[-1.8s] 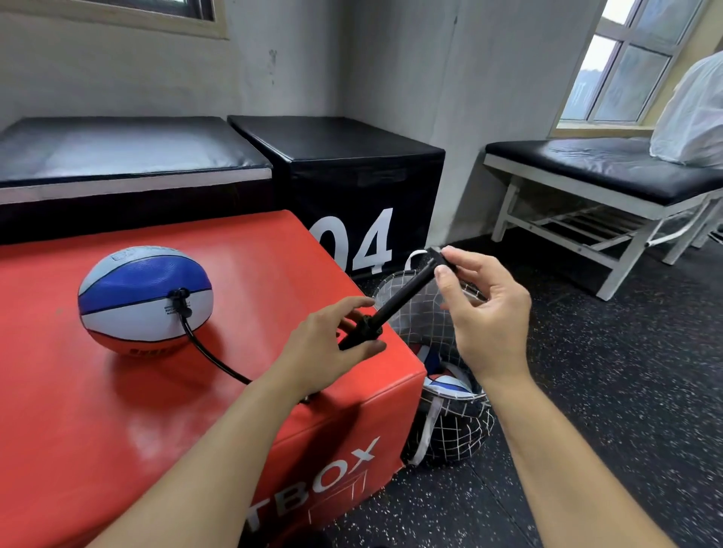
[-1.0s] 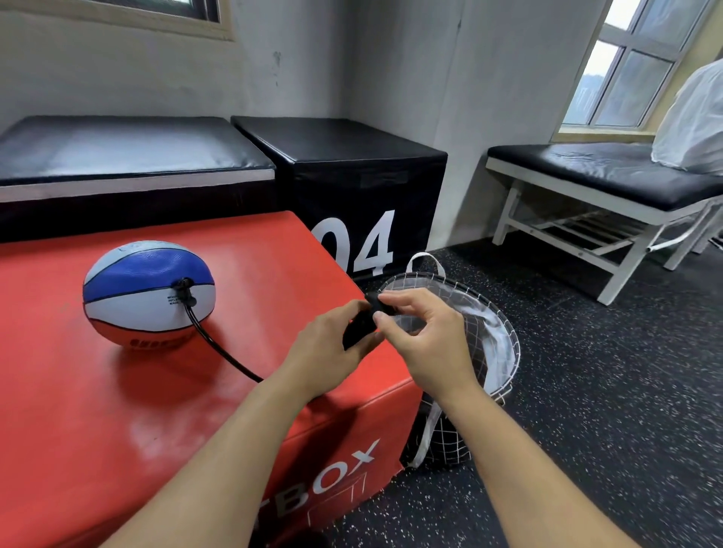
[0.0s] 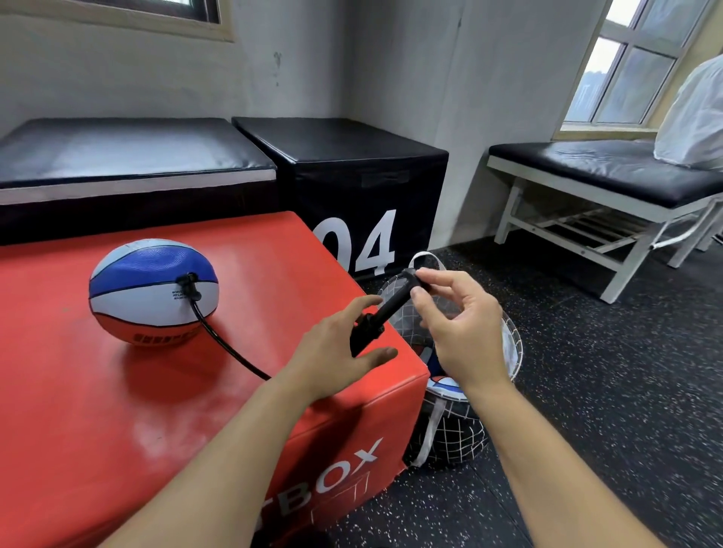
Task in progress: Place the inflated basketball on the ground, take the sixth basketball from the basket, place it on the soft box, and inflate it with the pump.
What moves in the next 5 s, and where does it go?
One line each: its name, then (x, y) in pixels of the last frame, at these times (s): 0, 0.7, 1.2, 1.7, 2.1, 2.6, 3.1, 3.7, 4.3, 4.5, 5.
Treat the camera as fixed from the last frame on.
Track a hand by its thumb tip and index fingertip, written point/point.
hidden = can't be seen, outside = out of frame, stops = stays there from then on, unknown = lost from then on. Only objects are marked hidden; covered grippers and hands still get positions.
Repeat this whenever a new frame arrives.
black hand pump with hose: (364, 332) (367, 327) (356, 324) (339, 328) (357, 322) (358, 326) (336, 332) (360, 326) (348, 332) (346, 332) (358, 326)
left hand: (400, 352)/(384, 301) (381, 336)/(381, 326) (389, 346)/(377, 299) (374, 332)/(364, 294) (375, 323)/(374, 318) (379, 336)/(371, 302) (372, 336)/(362, 294) (375, 335)/(376, 322) (387, 345)/(376, 289) (389, 341)/(373, 291) (376, 333)/(376, 318)
right hand: (419, 288)/(419, 274) (423, 286)/(427, 271) (420, 272)/(421, 255) (365, 311)/(364, 296) (391, 292)/(393, 279) (431, 264)/(431, 245) (369, 298)/(364, 279) (433, 262)/(436, 242) (394, 285)/(389, 269) (377, 303)/(371, 288) (415, 278)/(416, 260)

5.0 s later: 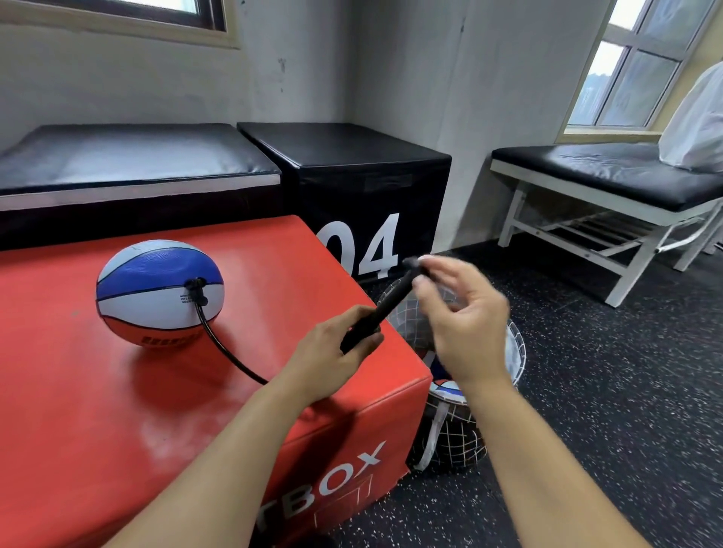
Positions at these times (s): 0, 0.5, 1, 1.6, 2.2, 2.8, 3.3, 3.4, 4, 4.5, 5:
red, white and blue basketball: (159, 293) (159, 293) (159, 293) (159, 293) (162, 296) (130, 300) (129, 313) (126, 313) (115, 314) (105, 314) (105, 320)
black hand pump with hose: (360, 330) (355, 332) (339, 337) (344, 332) (302, 322) (311, 333) stops
left hand: (379, 336)/(379, 322) (391, 344)/(378, 293) (368, 343)/(355, 292) (339, 335)/(325, 282) (183, 307)/(125, 265) (104, 289)/(80, 270) (149, 313)/(124, 268) (151, 313)/(128, 267) (142, 315)/(122, 272) (133, 317)/(114, 274) (122, 328)/(88, 282)
right hand: (418, 282)/(418, 265) (415, 275)/(413, 257) (366, 309)/(360, 295) (344, 295)/(343, 292) (284, 321)/(294, 301) (218, 268)/(196, 265) (165, 285)/(171, 277) (170, 279)/(172, 278) (171, 279)/(167, 270) (155, 278)/(154, 270) (211, 270)/(205, 249)

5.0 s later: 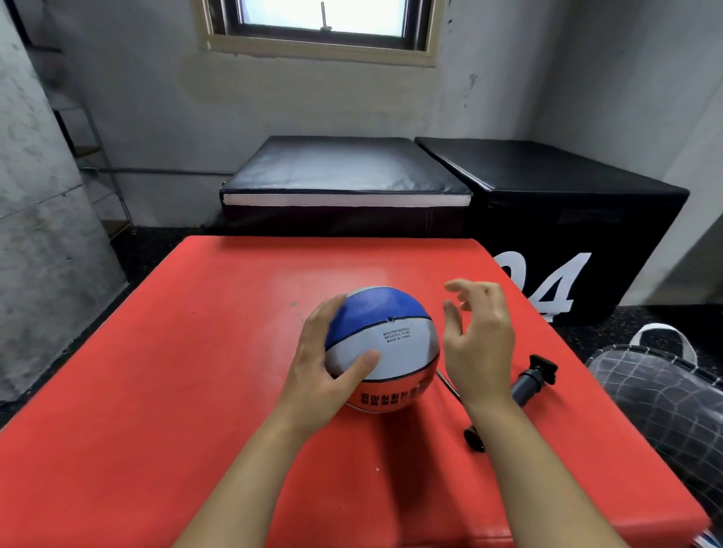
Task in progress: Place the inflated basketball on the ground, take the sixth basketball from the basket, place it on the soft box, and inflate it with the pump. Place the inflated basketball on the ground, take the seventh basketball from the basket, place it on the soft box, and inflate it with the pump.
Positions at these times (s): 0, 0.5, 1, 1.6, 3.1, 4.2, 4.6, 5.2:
red, white and blue basketball: (380, 349) (345, 323) outside outside outside outside outside hidden
left hand: (375, 353)/(348, 298) (296, 346)/(256, 261) outside outside outside outside outside outside/(694, 520)
right hand: (447, 305)/(447, 283) (424, 323)/(438, 254) outside/(189, 542) outside outside outside outside outside/(709, 511)

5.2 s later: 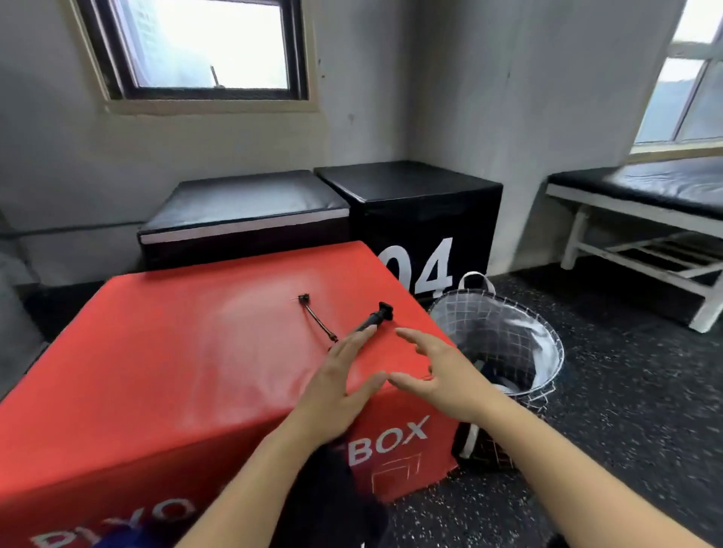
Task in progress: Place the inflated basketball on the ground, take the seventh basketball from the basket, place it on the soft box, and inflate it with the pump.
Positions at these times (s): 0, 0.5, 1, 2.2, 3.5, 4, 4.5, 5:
red, white and blue basketball: hidden (503, 373) (493, 389) (508, 347) (332, 298) (318, 320) (311, 305) (312, 293)
left hand: (387, 372)/(380, 325) (476, 356)/(481, 325) (479, 350)/(482, 320) (480, 336)/(476, 306) (316, 303)/(272, 263) (300, 319)/(273, 273) (296, 326)/(269, 278) (304, 324)/(266, 269)
right hand: (392, 375)/(400, 327) (491, 377)/(498, 356) (491, 397)/(499, 374) (506, 342)/(525, 327) (355, 306)/(372, 274) (335, 318)/(346, 292) (336, 286)/(337, 282) (329, 309)/(340, 270)

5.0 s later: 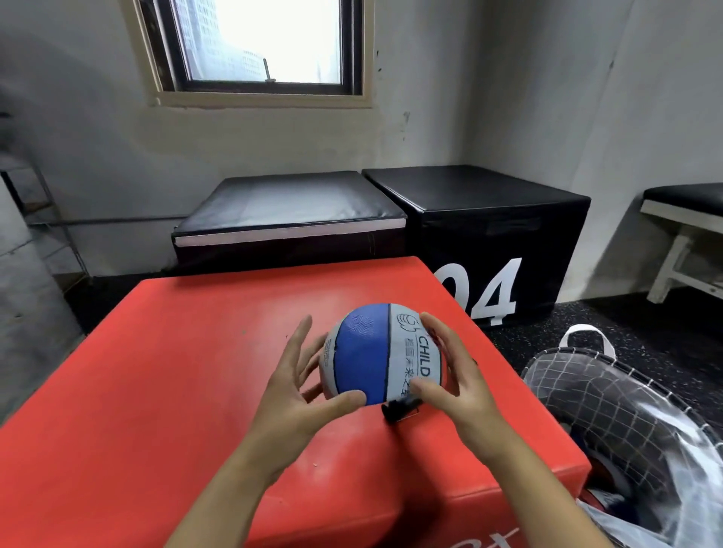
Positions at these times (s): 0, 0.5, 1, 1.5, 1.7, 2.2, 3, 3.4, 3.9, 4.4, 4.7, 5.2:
black hand pump with hose: (401, 409) (401, 409) (401, 409) (453, 376) (448, 379) (444, 394) (436, 393) (432, 387) (431, 389) (429, 392) (433, 391) (443, 390)
red, white and blue basketball: (383, 356) (351, 368) (276, 378) (292, 378) (294, 381) (294, 381) (293, 381) (299, 379) (301, 379) (302, 380) (304, 380) (322, 344)
left hand: (372, 410)/(318, 312) (356, 409)/(304, 313) (289, 394)/(262, 341) (300, 388)/(282, 336) (306, 393)/(290, 342) (302, 390)/(288, 340) (299, 390)/(287, 344) (305, 380)/(297, 340) (308, 377)/(303, 349) (307, 379)/(304, 354) (308, 378)/(307, 354) (329, 354)/(313, 326)
right hand: (407, 383)/(420, 319) (374, 398)/(400, 329) (327, 389)/(341, 349) (423, 395)/(417, 370) (434, 397)/(430, 377) (357, 376)/(358, 368) (347, 350)/(345, 344) (337, 351)/(324, 336) (333, 359)/(322, 343) (329, 369)/(316, 357) (326, 370)/(316, 354) (436, 375)/(450, 367)

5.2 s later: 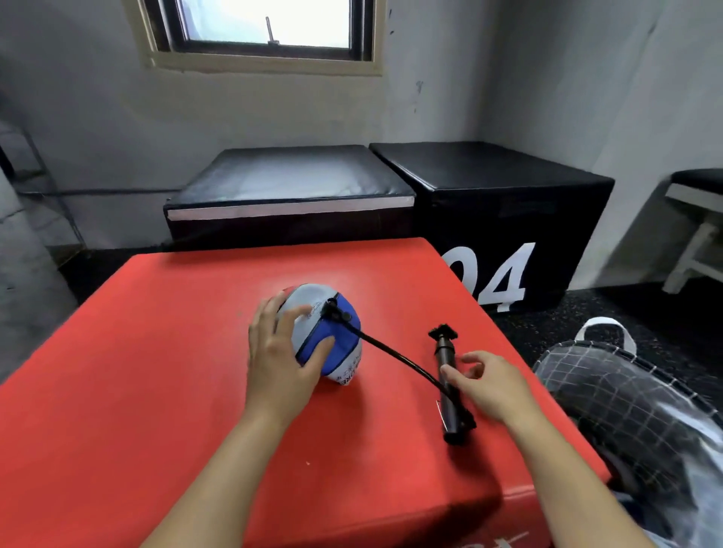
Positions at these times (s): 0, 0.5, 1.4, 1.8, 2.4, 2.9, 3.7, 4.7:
black hand pump with hose: (450, 384) (422, 370) (456, 402) (469, 427) (486, 409) (472, 411) (475, 383) (491, 397)
red, white and blue basketball: (320, 331) (293, 348) (272, 381) stops
left hand: (326, 344)/(309, 312) (301, 390)/(250, 332) (481, 395)/(479, 344) (500, 400)/(512, 379) (485, 425)/(511, 395) (486, 427)/(500, 382) (494, 386)/(496, 341) (498, 410)/(511, 368)
right hand: (442, 369)/(458, 359) (411, 369)/(414, 364) (459, 410)/(458, 403) (503, 385)/(490, 342) (617, 322)/(614, 279) (522, 358)/(505, 317) (508, 354)/(504, 324) (550, 361)/(545, 329)

